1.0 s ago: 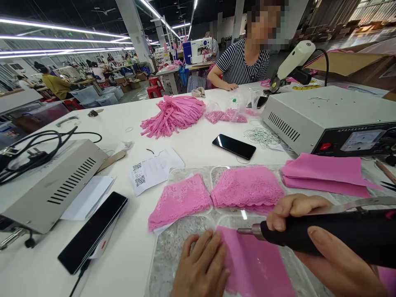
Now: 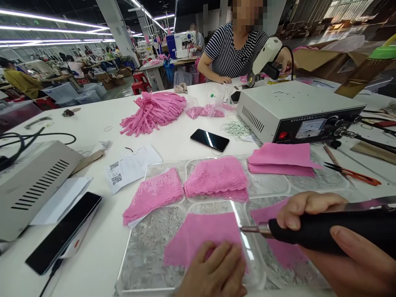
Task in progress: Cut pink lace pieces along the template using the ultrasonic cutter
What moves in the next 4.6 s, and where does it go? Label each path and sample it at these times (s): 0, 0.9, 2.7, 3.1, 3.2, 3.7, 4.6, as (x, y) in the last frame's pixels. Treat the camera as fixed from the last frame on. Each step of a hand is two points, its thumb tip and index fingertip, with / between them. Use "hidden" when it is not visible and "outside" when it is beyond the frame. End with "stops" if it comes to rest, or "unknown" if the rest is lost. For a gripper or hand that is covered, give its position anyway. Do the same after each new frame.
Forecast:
black handheld ultrasonic cutter: (334, 231) hidden outside outside outside (357, 200) (375, 194)
left hand: (249, 282)/(244, 260) (252, 294)/(246, 267) (359, 220)/(343, 213) (302, 281)/(291, 263) (293, 269)/(284, 254) (283, 261)/(285, 252) (294, 268)/(289, 255)

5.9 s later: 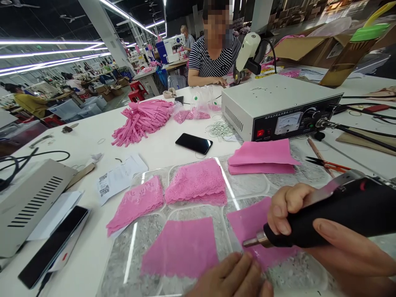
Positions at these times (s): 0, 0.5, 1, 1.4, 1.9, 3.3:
black handheld ultrasonic cutter: (331, 215) (323, 214) outside outside (371, 181) (332, 197)
left hand: (265, 294)/(266, 282) (263, 286)/(268, 280) unknown
right hand: (317, 219)/(296, 212) (311, 217)/(297, 216) outside/(377, 176) (373, 171)/(360, 170) (361, 172)/(349, 170) (337, 189)/(320, 184)

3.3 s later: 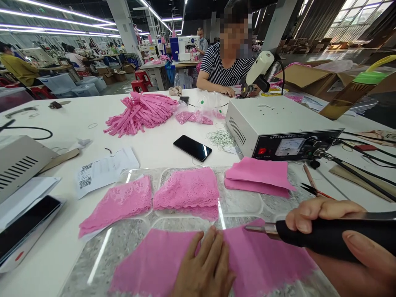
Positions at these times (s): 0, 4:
black handheld ultrasonic cutter: (337, 238) outside
right hand: (345, 232)/(324, 222) outside/(392, 233)

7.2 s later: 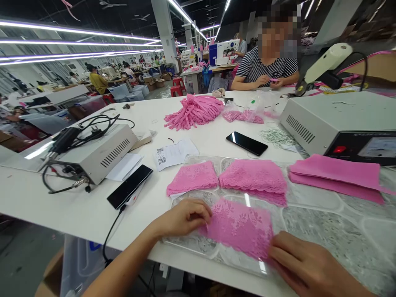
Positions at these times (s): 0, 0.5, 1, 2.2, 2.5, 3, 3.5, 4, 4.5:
lined pink lace piece: (232, 231) (240, 233) (233, 209) hidden hidden hidden hidden hidden hidden
lined pink lace piece: (240, 227) (243, 231) (231, 206) (186, 175) stops
pink lace piece: hidden hidden hidden (241, 171) (243, 169) (238, 218) (231, 218) stops
left hand: (207, 223)/(208, 229) (199, 230)/(206, 234) (188, 190)/(191, 194) (228, 172)/(227, 179) (233, 162)/(234, 168) (205, 223)/(204, 231) (226, 192)/(226, 186) (229, 177)/(231, 175) (231, 166)/(236, 167)

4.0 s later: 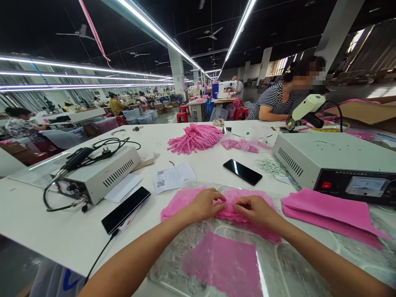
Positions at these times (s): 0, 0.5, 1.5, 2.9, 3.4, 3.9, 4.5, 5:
pink lace piece: (238, 202) (236, 200) outside (335, 295) (335, 295) (335, 295) hidden hidden
plain pink mesh piece: hidden hidden hidden (327, 200) (321, 201) (332, 200) (343, 295) outside
left hand: (225, 206)/(228, 204) (227, 194)/(231, 196) (303, 293)/outside (309, 205)/(305, 197) (310, 198)/(305, 191) (337, 212)/(332, 201) (304, 254)/(315, 256) (312, 258)/(316, 265)
right hand: (228, 206)/(234, 210) (230, 199)/(230, 199) outside (319, 209)/(321, 204) (324, 211)/(325, 206) (331, 198)/(327, 198) outside outside

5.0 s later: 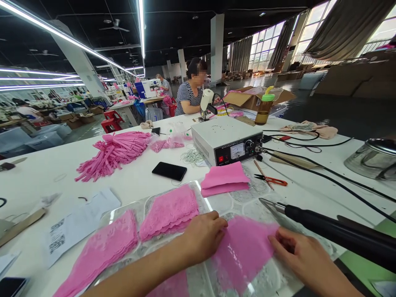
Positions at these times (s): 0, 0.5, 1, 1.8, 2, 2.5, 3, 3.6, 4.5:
plain pink mesh piece: (244, 249) (243, 250) (241, 249) (241, 249) (241, 249) (241, 249) (236, 255) (244, 254) (237, 249)
plain pink mesh piece: hidden hidden (225, 174) (221, 174) (202, 185) outside (153, 295) (141, 288) (141, 288)
left hand: (220, 232)/(225, 234) (218, 241)/(220, 248) (218, 184)/(216, 178) (214, 170)/(212, 168) (181, 180)/(189, 182) outside outside (214, 285)/(219, 272) (212, 269)/(218, 253)
right hand: (271, 235)/(287, 254) (268, 238)/(286, 258) (230, 183)/(225, 180) (224, 176)/(225, 173) (217, 187)/(213, 189) outside (240, 237)/(228, 237) (220, 243)/(217, 253) (262, 231)/(252, 229)

